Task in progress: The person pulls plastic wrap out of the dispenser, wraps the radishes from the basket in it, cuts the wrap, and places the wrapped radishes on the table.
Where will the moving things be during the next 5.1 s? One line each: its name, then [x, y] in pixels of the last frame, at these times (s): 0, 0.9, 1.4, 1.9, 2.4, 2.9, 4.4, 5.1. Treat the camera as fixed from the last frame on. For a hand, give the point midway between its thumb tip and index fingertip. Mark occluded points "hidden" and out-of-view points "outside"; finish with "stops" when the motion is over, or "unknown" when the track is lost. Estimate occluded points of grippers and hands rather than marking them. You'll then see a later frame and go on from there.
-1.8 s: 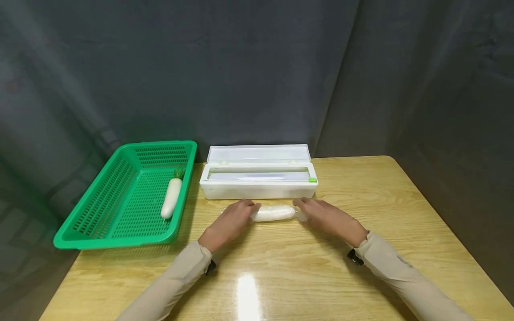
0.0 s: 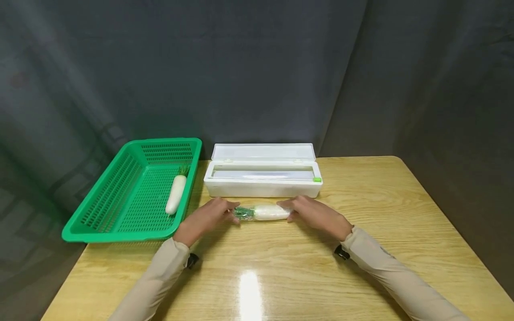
plastic-wrapped white radish: [265, 212] [268, 213] [267, 214] [265, 216] [264, 216] [265, 215] [261, 211] [271, 203]
left hand: [242, 217] [250, 217] [252, 221] [253, 218] [252, 219] [263, 217] [232, 179] [219, 176]
right hand: [284, 216] [285, 216] [285, 217] [275, 218] [273, 220] [271, 217] [272, 216] [281, 209]

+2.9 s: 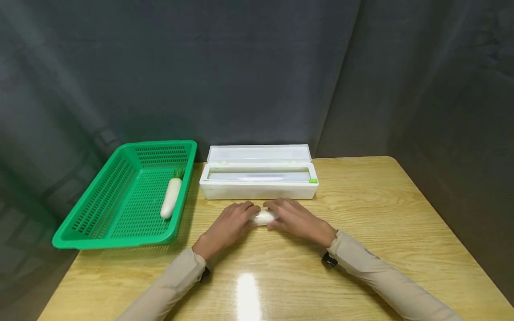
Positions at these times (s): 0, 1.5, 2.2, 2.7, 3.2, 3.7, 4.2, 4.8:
plastic-wrapped white radish: [262, 218] [258, 213] [268, 205] [292, 179] [320, 171] [338, 173] stops
left hand: [260, 219] [229, 182] [215, 178] stops
right hand: [268, 220] [268, 218] [278, 211] [299, 188] [325, 174] [344, 176] [347, 180] [346, 180]

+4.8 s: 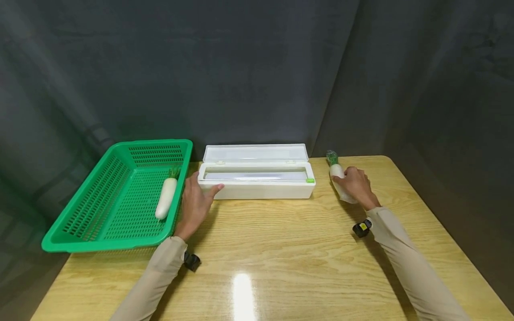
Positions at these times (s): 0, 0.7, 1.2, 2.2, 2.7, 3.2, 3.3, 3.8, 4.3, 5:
left hand: [211, 180] [211, 179] [216, 177] [228, 181] [228, 177] [228, 177] [228, 176] [226, 174] [224, 175] [221, 171]
right hand: [343, 179] [337, 176] [326, 167] [288, 182] [290, 179] [289, 178] [290, 178] [292, 176] stops

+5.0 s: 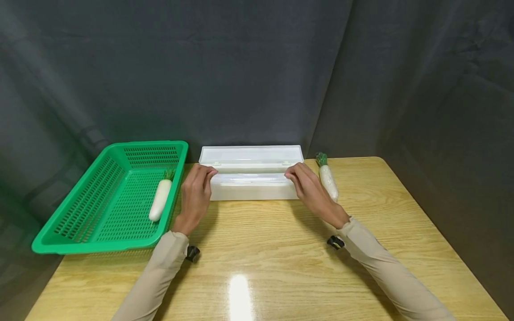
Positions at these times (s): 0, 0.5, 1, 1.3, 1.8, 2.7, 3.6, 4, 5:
left hand: [216, 173] [215, 170] [213, 168] [212, 168] [210, 167] [206, 165] [204, 162] [203, 163] [199, 164]
right hand: [290, 176] [291, 174] [292, 172] [294, 171] [298, 168] [303, 166] [308, 162] [308, 164] [310, 167]

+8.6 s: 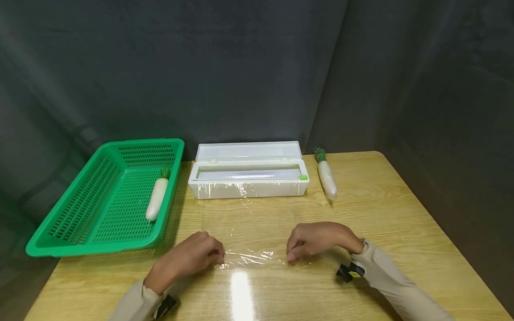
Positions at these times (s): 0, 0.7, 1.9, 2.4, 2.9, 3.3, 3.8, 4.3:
left hand: [223, 265] [222, 265] [212, 201] [213, 194] [223, 188] [211, 182] [190, 172] [167, 165]
right hand: [296, 264] [289, 239] [295, 192] [303, 182] [304, 178] stops

